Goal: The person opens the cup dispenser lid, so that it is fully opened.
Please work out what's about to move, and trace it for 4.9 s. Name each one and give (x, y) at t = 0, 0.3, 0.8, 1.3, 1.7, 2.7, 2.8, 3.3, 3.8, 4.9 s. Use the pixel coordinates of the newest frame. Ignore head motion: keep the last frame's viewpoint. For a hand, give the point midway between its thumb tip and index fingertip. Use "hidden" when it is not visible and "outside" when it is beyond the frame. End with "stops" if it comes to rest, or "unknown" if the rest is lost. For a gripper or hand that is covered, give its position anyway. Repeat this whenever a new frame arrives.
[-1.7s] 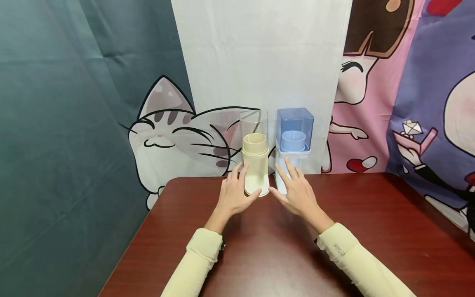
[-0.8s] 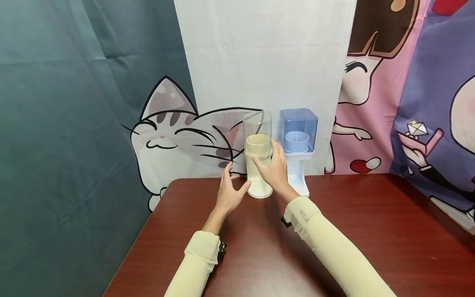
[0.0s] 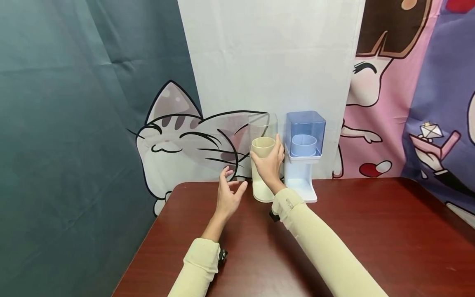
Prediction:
cream cup dispenser base: (263, 169) (263, 169) (264, 171) (268, 179) (272, 190) (298, 233) (300, 236) (303, 244) stops
clear dispenser lid: (263, 133) (263, 133) (264, 134) (265, 141) (271, 151) (302, 189) (305, 192) (309, 200) stops
left hand: (236, 174) (235, 175) (235, 175) (235, 175) (233, 176) (262, 194) (265, 197) (278, 221) (283, 230) (284, 233)
right hand: (264, 143) (264, 144) (265, 145) (271, 152) (279, 164) (314, 199) (316, 201) (320, 208) (329, 207) (318, 196)

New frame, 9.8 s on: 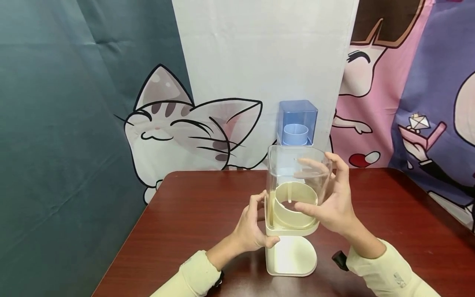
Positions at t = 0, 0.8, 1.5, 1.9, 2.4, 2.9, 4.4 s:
cream cup dispenser base: (291, 229) (293, 230) (292, 231) (288, 229) (282, 226) (275, 223) (269, 216)
clear dispenser lid: (298, 181) (304, 177) (320, 174) (342, 175) (363, 189) (363, 203) (320, 234)
left hand: (274, 218) (277, 218) (273, 215) (270, 213) (261, 211) (252, 203) (258, 197)
right hand: (309, 180) (318, 173) (339, 174) (366, 178) (392, 191) (393, 209) (336, 232)

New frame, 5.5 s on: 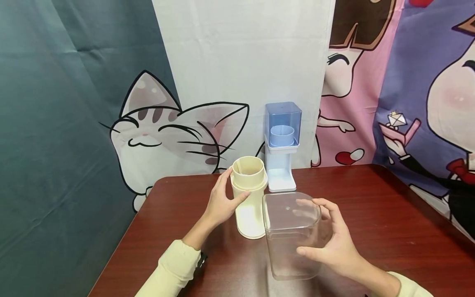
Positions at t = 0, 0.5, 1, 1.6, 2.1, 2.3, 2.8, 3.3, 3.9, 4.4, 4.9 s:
cream cup dispenser base: (249, 196) (246, 186) (244, 178) (242, 167) (241, 162) stops
clear dispenser lid: (292, 234) (286, 232) (281, 228) (276, 227) (271, 217) (268, 216) (259, 204) (252, 197) (247, 192) (245, 190) (243, 190)
left hand: (240, 180) (236, 170) (236, 162) (234, 151) (232, 147) (231, 147) (231, 148) (232, 148) (230, 149) (224, 157) (225, 162)
right hand: (305, 228) (299, 223) (293, 221) (285, 218) (279, 210) (275, 208) (266, 195) (258, 188) (251, 183) stops

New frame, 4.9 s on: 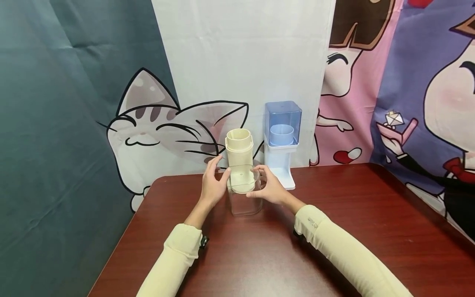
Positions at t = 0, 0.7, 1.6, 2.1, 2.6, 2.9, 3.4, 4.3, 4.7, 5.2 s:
pale blue cup dispenser base: (280, 158) (280, 158) (280, 158) (280, 158) (280, 158) (279, 158) (279, 158) (284, 168) (287, 176) (290, 191)
translucent blue dispenser lid: (283, 124) (283, 124) (283, 124) (283, 124) (283, 124) (282, 124) (282, 124) (288, 132) (292, 139) (294, 150)
left hand: (225, 161) (235, 168) (244, 171) (244, 173) (240, 174) (239, 176) (237, 177) (245, 181) (245, 182) (247, 184)
right hand: (251, 183) (261, 172) (285, 137) (284, 123) (283, 120) (281, 120) (281, 119) (289, 128) (295, 135) (304, 148)

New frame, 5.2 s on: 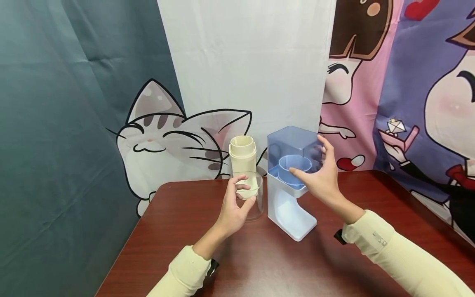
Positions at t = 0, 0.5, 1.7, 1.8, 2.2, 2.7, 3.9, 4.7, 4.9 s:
pale blue cup dispenser base: (291, 196) (294, 212) (293, 246) stops
translucent blue dispenser lid: (295, 155) (298, 171) (294, 201) (294, 202) (295, 203) (297, 202) stops
left hand: (249, 188) (255, 189) (262, 213) (263, 215) (267, 225) (270, 227) stops
right hand: (305, 154) (315, 169) (315, 194) (316, 195) (318, 194) (318, 196) (316, 180) (314, 194) (319, 194)

